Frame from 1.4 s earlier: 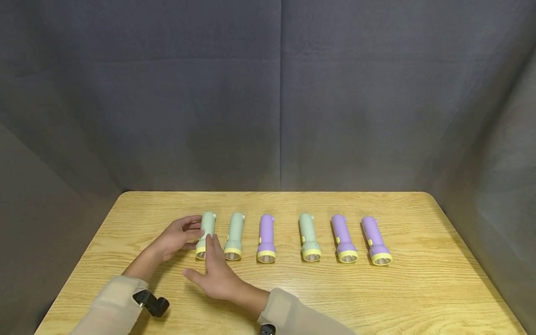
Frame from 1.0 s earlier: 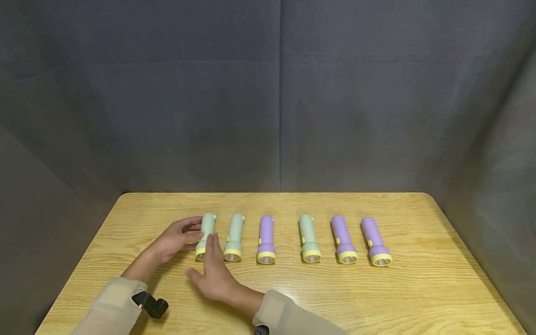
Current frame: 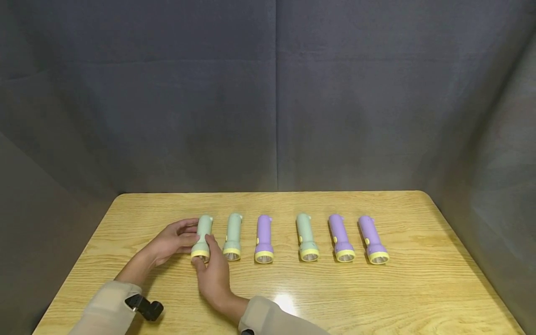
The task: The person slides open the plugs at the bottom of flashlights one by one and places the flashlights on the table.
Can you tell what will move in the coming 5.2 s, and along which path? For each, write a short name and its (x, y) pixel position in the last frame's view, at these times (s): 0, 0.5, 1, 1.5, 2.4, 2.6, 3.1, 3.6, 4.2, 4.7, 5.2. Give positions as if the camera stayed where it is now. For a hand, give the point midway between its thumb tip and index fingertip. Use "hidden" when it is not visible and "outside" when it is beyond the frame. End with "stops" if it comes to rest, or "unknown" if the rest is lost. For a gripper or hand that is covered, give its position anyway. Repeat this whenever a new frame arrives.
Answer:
green flashlight with yellow rim: (203, 236) (199, 237) (200, 235) (209, 236) (244, 238) (251, 237) (267, 236) (277, 236) (279, 233) (282, 235) (282, 236)
left hand: (206, 224) (202, 224) (202, 221) (210, 222) (241, 223) (248, 222) (264, 221) (274, 221) (276, 218) (277, 219) (278, 222)
right hand: (205, 241) (201, 241) (203, 239) (213, 242) (247, 246) (255, 246) (270, 245) (280, 246) (285, 234) (288, 224) (285, 222)

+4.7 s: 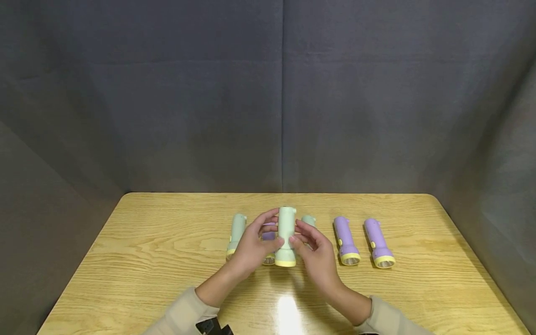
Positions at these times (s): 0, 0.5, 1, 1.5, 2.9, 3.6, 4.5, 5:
right hand: (293, 225) (290, 223) (289, 225) (288, 229) (286, 237) stops

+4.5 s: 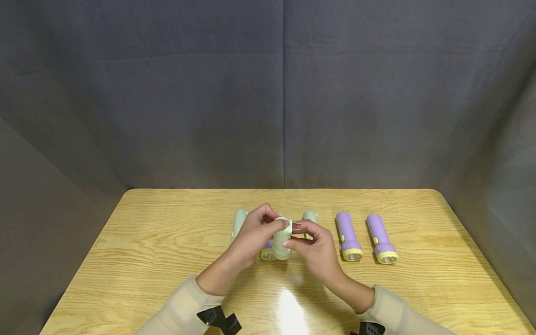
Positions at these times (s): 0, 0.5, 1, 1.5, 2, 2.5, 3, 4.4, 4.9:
green flashlight with yellow rim: (282, 238) (283, 238) (283, 235) (284, 234) (286, 232) (286, 231) (285, 232) (277, 226) (276, 223)
left hand: (283, 220) (284, 219) (284, 216) (285, 215) (283, 218) (283, 219) (282, 216) (271, 205) (270, 205)
right hand: (284, 234) (285, 233) (285, 230) (286, 228) (287, 225) (289, 224) (288, 223) (283, 234) (282, 231)

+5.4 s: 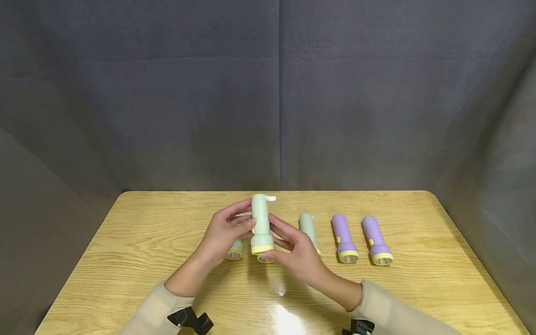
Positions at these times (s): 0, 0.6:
green flashlight with yellow rim: (261, 224) (233, 219)
left hand: (256, 208) (231, 204)
right hand: (266, 229) (240, 223)

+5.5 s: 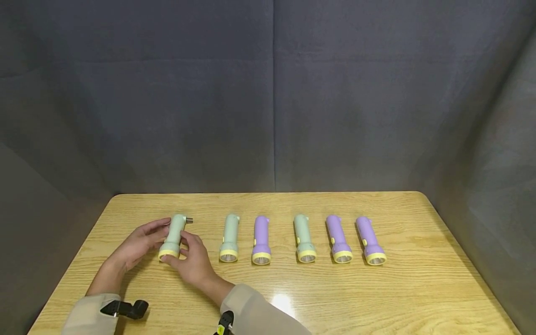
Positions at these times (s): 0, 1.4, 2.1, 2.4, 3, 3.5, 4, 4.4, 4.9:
left hand: (177, 220) (202, 216) (219, 221) (222, 224) stops
right hand: (179, 238) (216, 238) (227, 238) (231, 238) (234, 237) (233, 238) (232, 238) stops

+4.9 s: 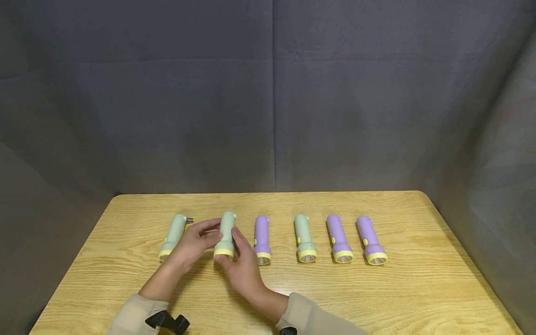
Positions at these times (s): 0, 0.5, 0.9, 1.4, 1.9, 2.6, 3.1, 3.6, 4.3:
green flashlight with yellow rim: (226, 234) (229, 233) (237, 235) (255, 238) (274, 240) (284, 236) stops
left hand: (226, 223) (229, 222) (236, 223) (253, 226) (271, 227) (281, 224) stops
right hand: (229, 236) (233, 234) (240, 238) (258, 242) (277, 245) (286, 241) (290, 233) (291, 227) (292, 221)

